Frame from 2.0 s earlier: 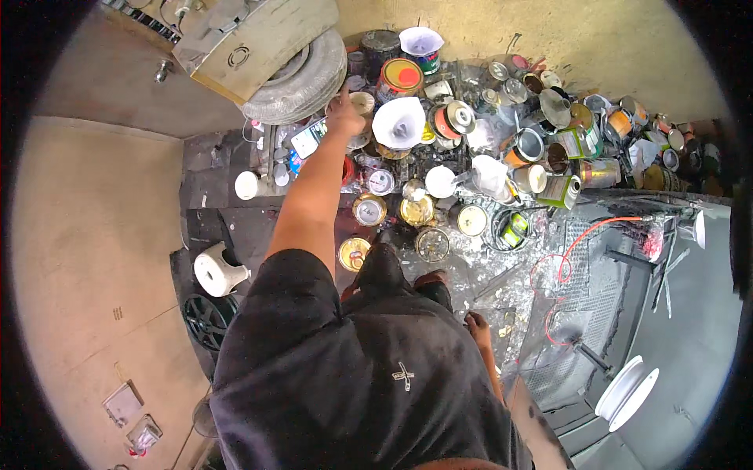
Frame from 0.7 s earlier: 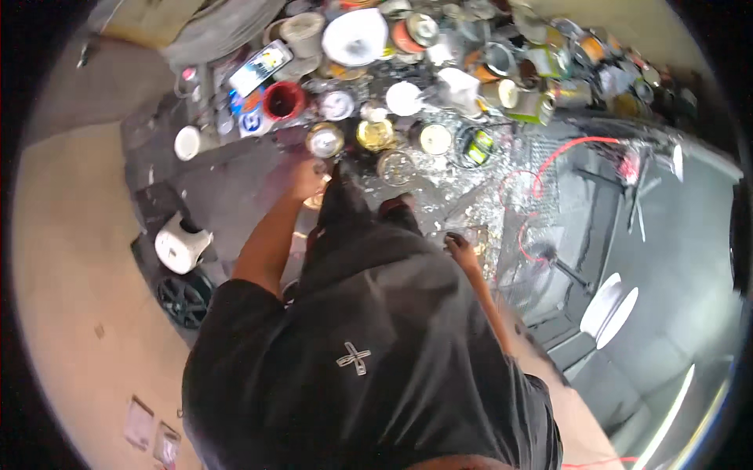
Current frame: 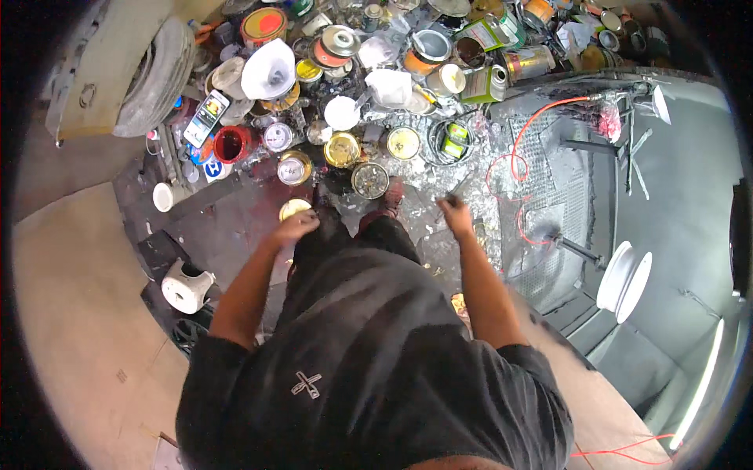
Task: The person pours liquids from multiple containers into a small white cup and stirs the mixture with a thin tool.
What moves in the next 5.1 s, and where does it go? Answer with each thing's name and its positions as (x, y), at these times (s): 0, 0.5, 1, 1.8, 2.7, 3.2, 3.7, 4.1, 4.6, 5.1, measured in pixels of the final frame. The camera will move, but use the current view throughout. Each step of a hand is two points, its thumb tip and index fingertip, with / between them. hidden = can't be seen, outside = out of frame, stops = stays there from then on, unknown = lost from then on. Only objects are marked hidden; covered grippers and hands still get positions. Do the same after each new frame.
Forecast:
cream plastic cover cup with yellow-stained interior: (448, 80) (436, 79) (452, 93) (438, 145) (438, 141) (425, 139) (445, 150) (456, 147) (450, 157) (448, 162)
plastic cup of yellow paint: (435, 86) (420, 90) (424, 102) hidden hidden hidden hidden (458, 178) (445, 192) (451, 195)
strip of masking tape: hidden hidden hidden (439, 134) (439, 127) (424, 123) (454, 138) (457, 131) (487, 160) (449, 152)
left hand: (315, 222)/(316, 217) (336, 294)/(327, 284) (359, 248)/(346, 233) (464, 173)/(417, 121) (462, 162)/(414, 122) (454, 159)/(401, 120) (470, 177)/(429, 127) (482, 175)/(440, 122) (470, 190)/(442, 130) (468, 194)/(442, 141)
right hand: (438, 199)/(445, 198) (419, 84)/(456, 78) (455, 103)/(467, 87) (472, 172)/(476, 158) (471, 151)/(475, 144) (480, 150)/(481, 136) (477, 158)/(484, 151) (482, 181)/(500, 148) (495, 158)/(496, 154) (512, 165)/(503, 163)

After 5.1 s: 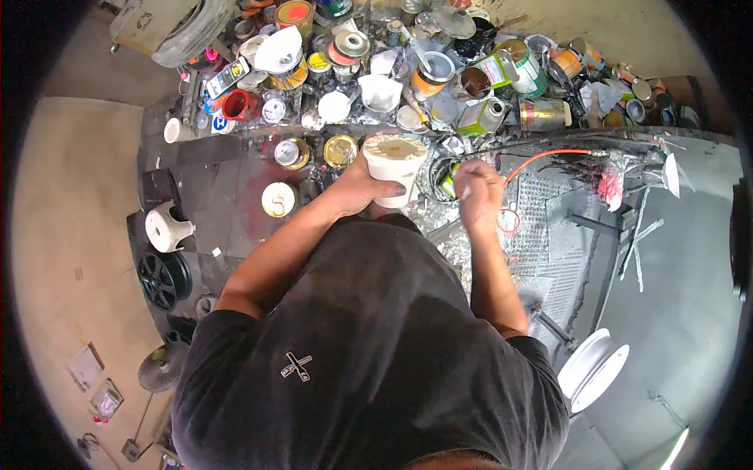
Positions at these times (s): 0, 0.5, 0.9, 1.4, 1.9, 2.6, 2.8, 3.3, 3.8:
cream plastic cover cup with yellow-stained interior: (394, 159) (389, 161) (382, 160) (414, 181) (427, 182) (414, 170) (413, 171) (413, 180) (421, 207)
strip of masking tape: (398, 148) (395, 150) (387, 151) (462, 150) (463, 205) (447, 195) (439, 205) (440, 216) (449, 177)
left hand: (402, 192)/(398, 139) (395, 194)/(395, 146) (388, 198)/(390, 144) (402, 224)/(421, 142) (413, 218)/(431, 161) (416, 207)/(415, 143) (414, 207)/(418, 142) (414, 215)/(421, 154) (412, 235)/(435, 178)
right hand: (465, 180)/(455, 174) (432, 165)/(442, 162) (447, 166)/(453, 152) (477, 141)/(477, 140) (538, 184)/(540, 179) (434, 205)/(440, 176) (419, 200)/(420, 183) (427, 205)/(428, 198) (467, 178)/(469, 169)

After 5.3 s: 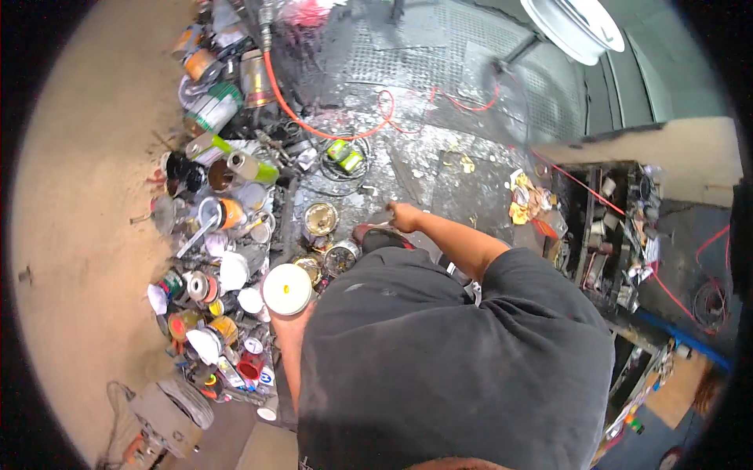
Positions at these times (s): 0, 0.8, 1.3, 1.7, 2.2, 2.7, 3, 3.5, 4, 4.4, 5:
cream plastic cover cup with yellow-stained interior: (287, 289) (301, 272) (325, 257) (330, 300) (283, 305) (275, 303) (283, 320) (287, 332) (258, 362) (275, 390) (271, 405)
plastic cup of yellow paint: hidden hidden (323, 282) hidden hidden hidden hidden (306, 309) (279, 324) (256, 302) (251, 290)
left hand: (309, 304)/(273, 287) (326, 293)/(297, 272) (347, 293)/(271, 263) (347, 323)/(318, 303) (313, 322)/(259, 305) (300, 309)/(261, 294) (312, 328)/(280, 302) (314, 338)/(273, 318) (246, 386)/(238, 350) (270, 411)/(260, 383) (270, 418)/(260, 398)
right hand: (386, 221)/(389, 213) (467, 197)/(470, 191) (343, 279)/(318, 246) (356, 312)/(324, 304) (309, 315)/(267, 295) (299, 317)/(266, 297) (315, 327)/(273, 310) (321, 332)/(282, 317) (299, 337)/(259, 320) (270, 317)/(250, 301) (265, 307)/(248, 284)

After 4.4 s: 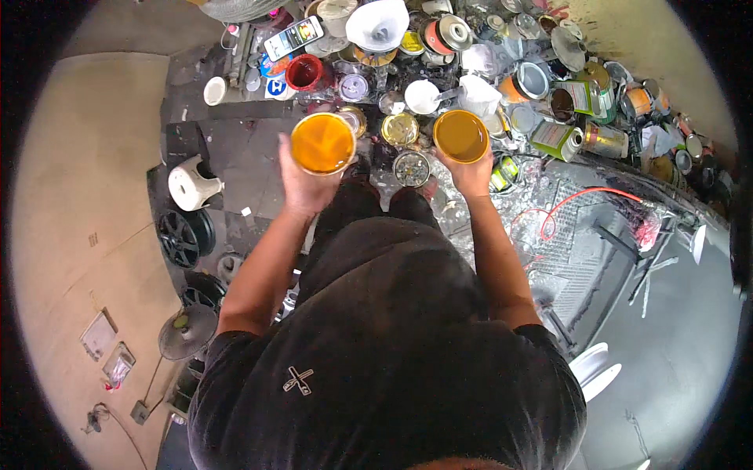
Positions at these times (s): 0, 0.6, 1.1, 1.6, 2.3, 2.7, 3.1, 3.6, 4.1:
cream plastic cover cup with yellow-stained interior: (322, 143) (274, 121) (290, 103) (440, 85) (451, 105) (463, 91) (464, 95) (485, 76) outside
plastic cup of yellow paint: (461, 136) (455, 114) (456, 111) (455, 118) (445, 124) (459, 117) (474, 110) (492, 101) hidden
left hand: (279, 133)/(327, 113) (243, 116)/(282, 101) (274, 94)/(294, 80) (440, 113)/(462, 67) (437, 131)/(475, 91) (448, 116)/(486, 74) (449, 123)/(489, 79) (466, 89)/(505, 62) (497, 4)/outside
right hand: (437, 148)/(461, 126) (429, 125)/(460, 109) (429, 123)/(463, 106) (424, 122)/(459, 103) (419, 119)/(453, 96) (495, 109)/(474, 85) (470, 99)/(467, 94) (499, 124)/(499, 118) (391, 309)/(384, 310)

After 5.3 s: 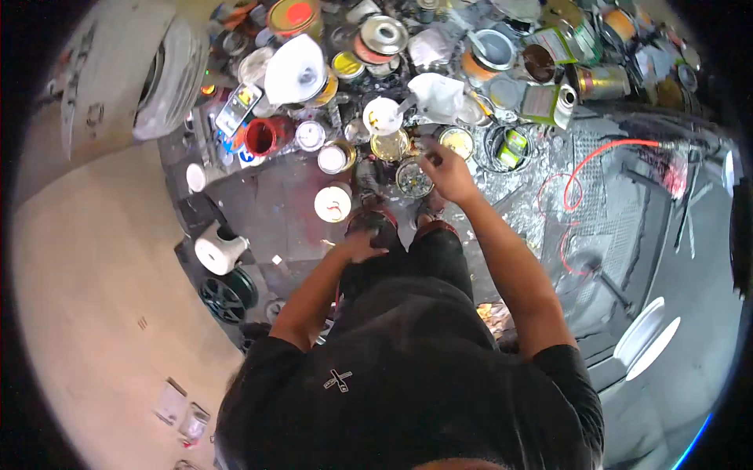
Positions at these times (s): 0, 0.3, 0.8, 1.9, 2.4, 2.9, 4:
white paint mixing cup: (382, 116) (382, 116) (389, 117) (454, 274) (494, 330) (490, 332) (431, 261)
thin metal stirring tool: (405, 105) (403, 108) (383, 112) (467, 329) (506, 395) (504, 387) (435, 320)
left hand: (388, 233)/(382, 214) (392, 174)/(358, 142) (401, 131)/(383, 97) (453, 288)/(451, 237) (485, 334)/(506, 300) (481, 335)/(504, 304) (434, 271)/(429, 221)
right hand: (422, 162)/(432, 145) (398, 122)/(412, 113) (404, 120)/(410, 116) (465, 292)/(469, 281) (508, 357)/(512, 346) (506, 349)/(509, 338) (452, 286)/(453, 278)

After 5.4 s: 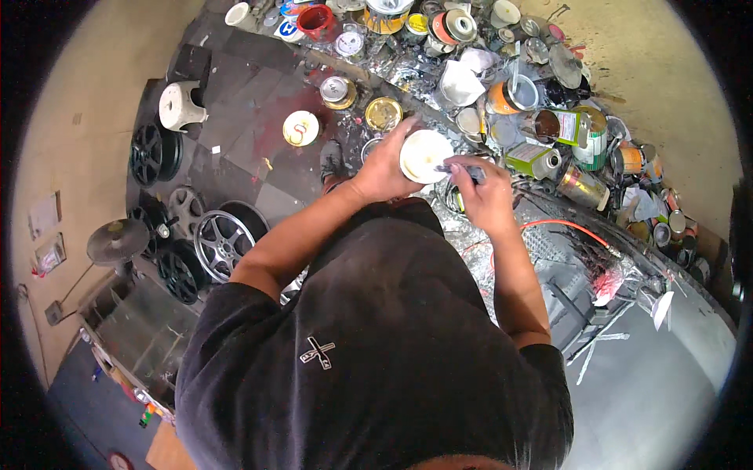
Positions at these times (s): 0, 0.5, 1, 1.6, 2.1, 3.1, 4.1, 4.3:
white paint mixing cup: (426, 156) (423, 149) (423, 145) (428, 149) (417, 149) (442, 159) (463, 296) (468, 319)
thin metal stirring tool: (461, 169) (459, 168) (461, 151) (457, 159) (438, 159) (482, 191) (460, 336) (470, 360)
left hand: (426, 178)/(416, 116) (427, 176)/(416, 110) (423, 170)/(415, 106) (429, 178)/(423, 111) (424, 175)/(416, 110) (433, 183)/(444, 113) (439, 302)/(493, 278) (448, 327)/(494, 305)
right hand: (457, 164)/(455, 158) (452, 165)/(448, 162) (456, 147)/(457, 141) (455, 153)/(452, 147) (439, 160)/(439, 152) (480, 186)/(478, 179) (463, 334)/(464, 327) (472, 360)/(472, 353)

